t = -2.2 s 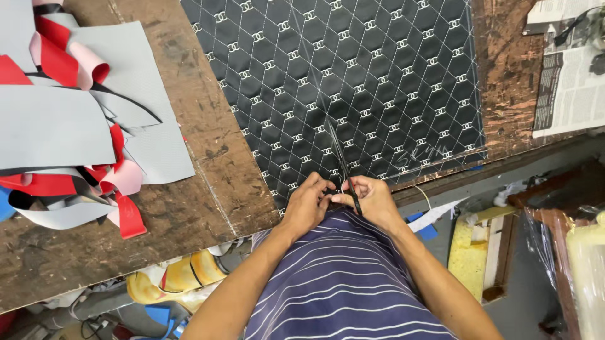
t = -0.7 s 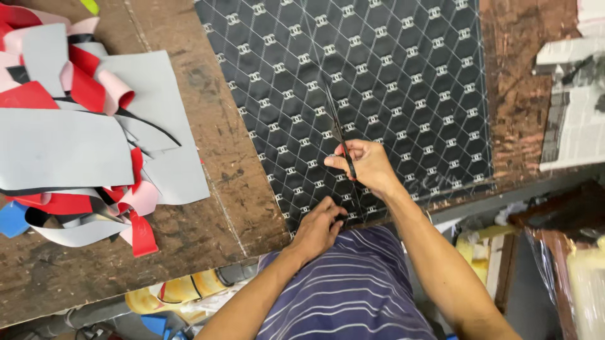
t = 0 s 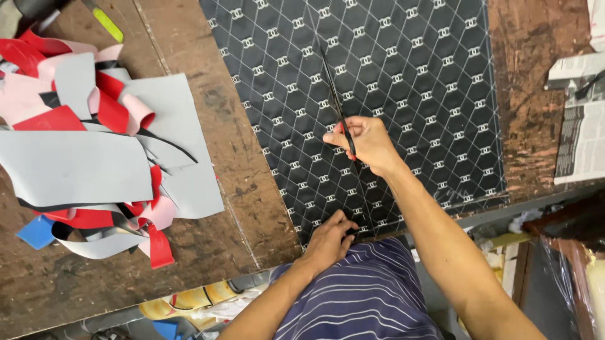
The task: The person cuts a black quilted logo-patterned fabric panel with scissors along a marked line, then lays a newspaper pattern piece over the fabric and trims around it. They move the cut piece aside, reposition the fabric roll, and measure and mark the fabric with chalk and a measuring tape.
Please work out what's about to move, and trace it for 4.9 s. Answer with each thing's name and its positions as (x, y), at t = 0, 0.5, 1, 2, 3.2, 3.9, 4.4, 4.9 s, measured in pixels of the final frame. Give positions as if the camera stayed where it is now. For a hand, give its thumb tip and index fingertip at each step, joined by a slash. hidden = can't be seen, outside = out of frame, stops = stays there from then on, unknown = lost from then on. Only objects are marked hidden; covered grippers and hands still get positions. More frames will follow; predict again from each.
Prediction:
red and black scissors: (340, 113) (336, 87) (325, 60) (311, 9) (515, 238) (509, 236) (501, 230) (500, 230)
black quilted fabric panel: (406, 80) (404, 66) (400, 62) (395, 50) (459, 94) stops
left hand: (352, 239)/(357, 227) (353, 240)/(358, 227) (354, 241)/(358, 228) (352, 239)/(358, 228) (447, 229)/(446, 216) (460, 212)/(454, 188) (475, 205)/(486, 153) (473, 206)/(487, 153)
right hand: (326, 137)/(334, 136) (321, 112)/(329, 111) (310, 81)/(318, 83) (292, 31)/(305, 33) (508, 268)/(508, 253) (506, 267)/(501, 254) (492, 260)/(495, 249) (490, 260)/(496, 251)

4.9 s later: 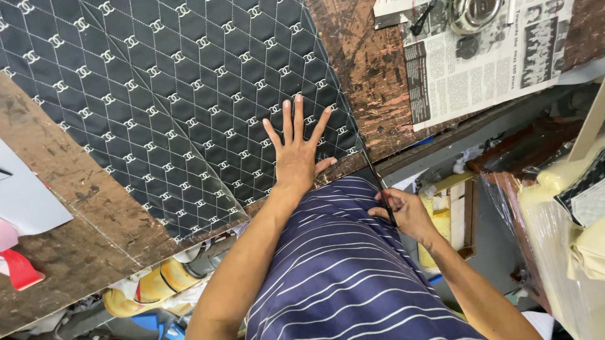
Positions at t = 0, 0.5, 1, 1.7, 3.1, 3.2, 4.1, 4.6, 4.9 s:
red and black scissors: (378, 183) (377, 179) (374, 171) (369, 158) (353, 126) (353, 126) (338, 92) (331, 75) (330, 72)
left hand: (336, 165)/(330, 108) (336, 164)/(329, 107) (337, 163)/(329, 106) (337, 162)/(324, 103) (336, 164)/(319, 103) stops
right hand: (369, 215)/(378, 204) (364, 206)/(372, 196) (360, 196)/(369, 186) (356, 186)/(364, 177) (339, 147)/(342, 134) (340, 148)/(343, 135) (324, 117)/(329, 107) (316, 100)/(323, 92) (312, 94)/(322, 91)

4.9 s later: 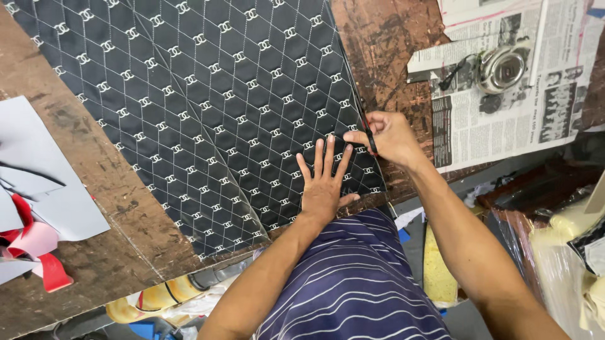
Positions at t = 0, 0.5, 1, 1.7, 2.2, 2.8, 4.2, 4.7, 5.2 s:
red and black scissors: (363, 117) (360, 105) (357, 89) (347, 62) (343, 44) (332, 14) outside outside outside
right hand: (345, 136)/(354, 132) (342, 122)/(349, 116) (337, 106)/(346, 102) (326, 78)/(342, 78) (322, 61)/(336, 60) (311, 30)/(325, 28) outside outside outside

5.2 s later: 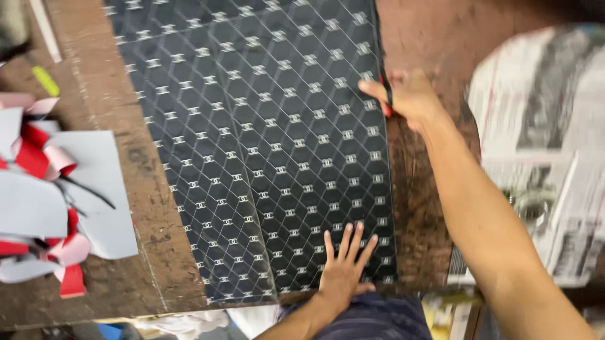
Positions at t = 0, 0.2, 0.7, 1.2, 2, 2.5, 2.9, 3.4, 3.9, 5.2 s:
red and black scissors: (384, 76) (384, 67) (435, 10) outside outside outside outside outside outside (319, 1)
left hand: (373, 290)/(374, 237) (381, 218)/(369, 194) (366, 56)/(361, 22) (364, 60)/(362, 27) stops
right hand: (363, 88)/(375, 92) (365, 84)/(372, 87) (450, 37)/(448, 40) (463, 7)/outside (465, 8)/outside (453, 16)/outside (443, 14)/outside (424, 19)/(420, 2) (398, 22)/(400, 5) (342, 30)/(351, 12)

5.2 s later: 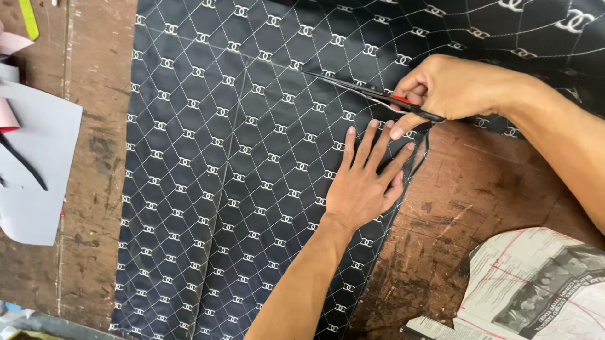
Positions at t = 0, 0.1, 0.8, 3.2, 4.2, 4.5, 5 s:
red and black scissors: (380, 96) (379, 96) (348, 85) (378, 136) (248, 133) (251, 135) (244, 141)
left hand: (400, 174)/(412, 142) (399, 174)/(412, 143) (400, 174)/(410, 142) (264, 230)/(237, 200) (246, 264)/(240, 224) (247, 264)/(241, 226) (246, 267)/(241, 229)
right hand: (390, 139)/(407, 122) (391, 140)/(407, 123) (361, 127)/(372, 106) (348, 159)/(364, 142) (222, 139)/(244, 146) (225, 147)/(247, 150) (220, 151)/(238, 156)

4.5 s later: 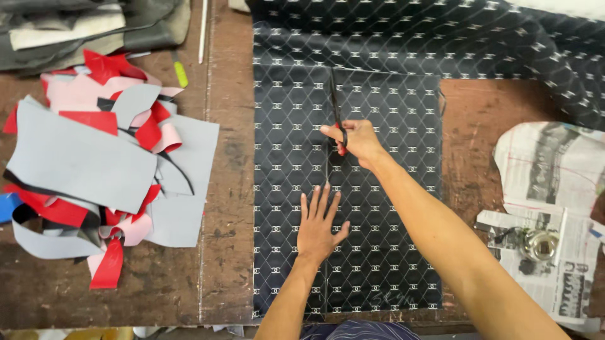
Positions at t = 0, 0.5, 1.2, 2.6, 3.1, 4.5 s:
red and black scissors: (337, 118) (343, 120) (390, 169) (556, 192) (489, 101) outside
black quilted fabric panel: (385, 189) (385, 189) (385, 189) (385, 189) (385, 189) (359, 203)
thin black fabric strip: hidden hidden hidden (435, 193) (421, 191) hidden
left hand: (349, 223)/(338, 192) (348, 226)/(339, 194) (348, 224)/(340, 193) (433, 190)/(428, 189) (422, 199)/(417, 197) (424, 218)/(404, 198)
right hand: (324, 129)/(331, 133) (327, 128)/(331, 135) (371, 191)/(377, 178) (543, 216)/(524, 204) (485, 124)/(470, 115) (594, 257)/outside

